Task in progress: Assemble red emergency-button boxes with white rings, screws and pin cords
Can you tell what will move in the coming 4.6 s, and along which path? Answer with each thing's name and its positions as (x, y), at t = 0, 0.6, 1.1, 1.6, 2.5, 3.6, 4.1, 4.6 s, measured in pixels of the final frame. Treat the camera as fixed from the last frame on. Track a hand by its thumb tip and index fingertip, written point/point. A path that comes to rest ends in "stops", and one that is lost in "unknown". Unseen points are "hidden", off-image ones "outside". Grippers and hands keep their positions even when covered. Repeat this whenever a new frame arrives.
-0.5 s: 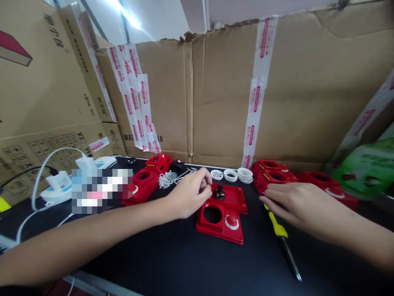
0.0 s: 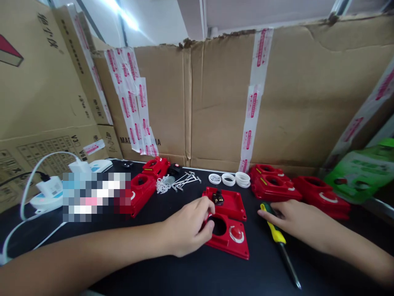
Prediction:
red box cover with round hole: (225, 234) (233, 240) (238, 248) (239, 251) (232, 252) (235, 257) (233, 252) (233, 250)
white plastic ring: (243, 176) (243, 176) (242, 176) (243, 176) (239, 233) (226, 243) (226, 235) (224, 237)
left hand: (210, 223)/(213, 218) (219, 245)/(215, 239) (216, 253)/(215, 246) (213, 250)/(218, 244) (213, 252)/(220, 221) (219, 260)/(220, 231) stops
right hand: (258, 210)/(278, 224) (254, 196)/(268, 202) (240, 181)/(243, 180) (242, 177)/(244, 179) (236, 248)/(233, 228) (226, 266)/(237, 260) (234, 252)/(237, 252) (231, 252)/(222, 224)

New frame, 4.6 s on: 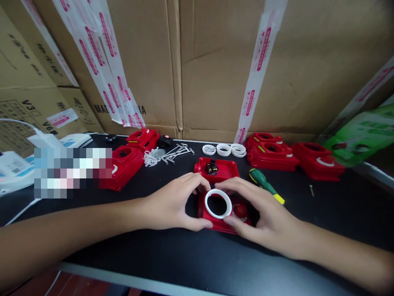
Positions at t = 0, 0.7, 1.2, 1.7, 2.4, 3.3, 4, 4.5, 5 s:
right hand: (225, 218)/(215, 192) (225, 217)/(215, 195) (223, 216)/(214, 196) (224, 216)/(216, 196) (222, 216)/(220, 194) (224, 218)/(230, 215) (218, 219)/(229, 213) (234, 216)/(231, 214) (229, 220)/(225, 206)

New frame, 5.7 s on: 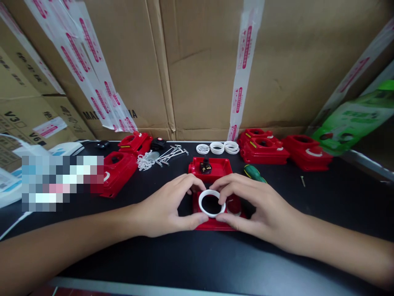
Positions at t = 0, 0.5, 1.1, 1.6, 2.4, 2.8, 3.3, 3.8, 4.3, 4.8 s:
right hand: (219, 216)/(221, 207) (219, 219)/(222, 209) (220, 219)/(218, 204) (219, 220)/(218, 204) (217, 218)/(214, 198) (213, 219)/(211, 200) (210, 221)/(209, 198) (217, 218)/(215, 201) (223, 219)/(215, 202) (221, 216)/(215, 200)

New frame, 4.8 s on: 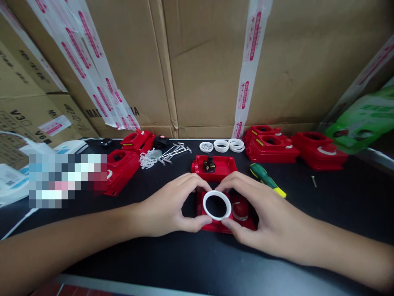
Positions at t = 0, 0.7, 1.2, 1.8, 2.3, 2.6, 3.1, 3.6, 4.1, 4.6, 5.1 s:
left hand: (209, 222)/(210, 198) (212, 220)/(211, 196) (214, 221)/(212, 198) (215, 234)/(212, 198) (216, 235)/(213, 197) (221, 235)/(213, 196) (219, 231)/(213, 195) (218, 236)/(215, 195) (220, 242)/(214, 199) (216, 236)/(211, 198) (219, 235)/(211, 199)
right hand: (225, 218)/(219, 201) (229, 218)/(216, 198) (223, 216)/(222, 199) (227, 221)/(222, 203) (226, 222)/(219, 199) (222, 219)/(224, 200) (225, 216)/(216, 194) (222, 220)/(213, 191) (217, 225)/(213, 189) (228, 222)/(212, 191) (222, 225)/(216, 192)

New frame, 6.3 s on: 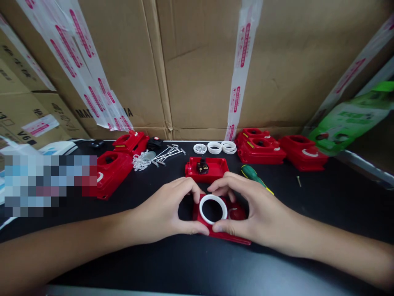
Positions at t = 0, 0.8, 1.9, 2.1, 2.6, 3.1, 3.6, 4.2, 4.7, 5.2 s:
red box cover with round hole: (222, 219) (223, 218) (224, 221) (227, 228) (226, 228) (225, 232) (225, 228) (226, 224) stops
white plastic ring: (213, 210) (213, 210) (216, 211) (218, 216) (218, 216) (217, 222) (217, 221) (217, 217) stops
left hand: (211, 236)/(196, 205) (212, 235)/(194, 210) (213, 240)/(196, 214) (206, 245)/(200, 212) (207, 243)/(200, 205) (206, 267)/(199, 208) (211, 266)/(199, 211) (216, 255)/(201, 211) (208, 248)/(205, 207) (203, 244)/(206, 207)
right hand: (212, 227)/(209, 193) (212, 228)/(207, 197) (216, 226)/(208, 198) (223, 234)/(206, 205) (227, 232)/(206, 215) (222, 238)/(208, 221) (219, 232)/(212, 220) (217, 232)/(209, 212) (214, 236)/(213, 210) (211, 236)/(215, 209)

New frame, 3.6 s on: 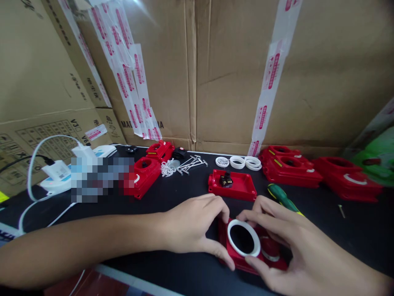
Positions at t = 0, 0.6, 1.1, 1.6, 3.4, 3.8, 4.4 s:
red box cover with round hole: (253, 248) (253, 244) (251, 243) (252, 245) (246, 241) stops
white plastic ring: (243, 238) (243, 235) (241, 233) (241, 234) (237, 229) stops
left hand: (240, 282)/(226, 224) (246, 273)/(228, 224) (236, 264)/(232, 222) (231, 259)/(233, 221) (175, 158)/(177, 159) unknown
right hand: (248, 249)/(241, 236) (245, 250)/(236, 228) (243, 252)/(240, 226) (240, 252)/(243, 225) (258, 198)/(250, 196) (258, 202)/(250, 202) (257, 202)/(250, 200)

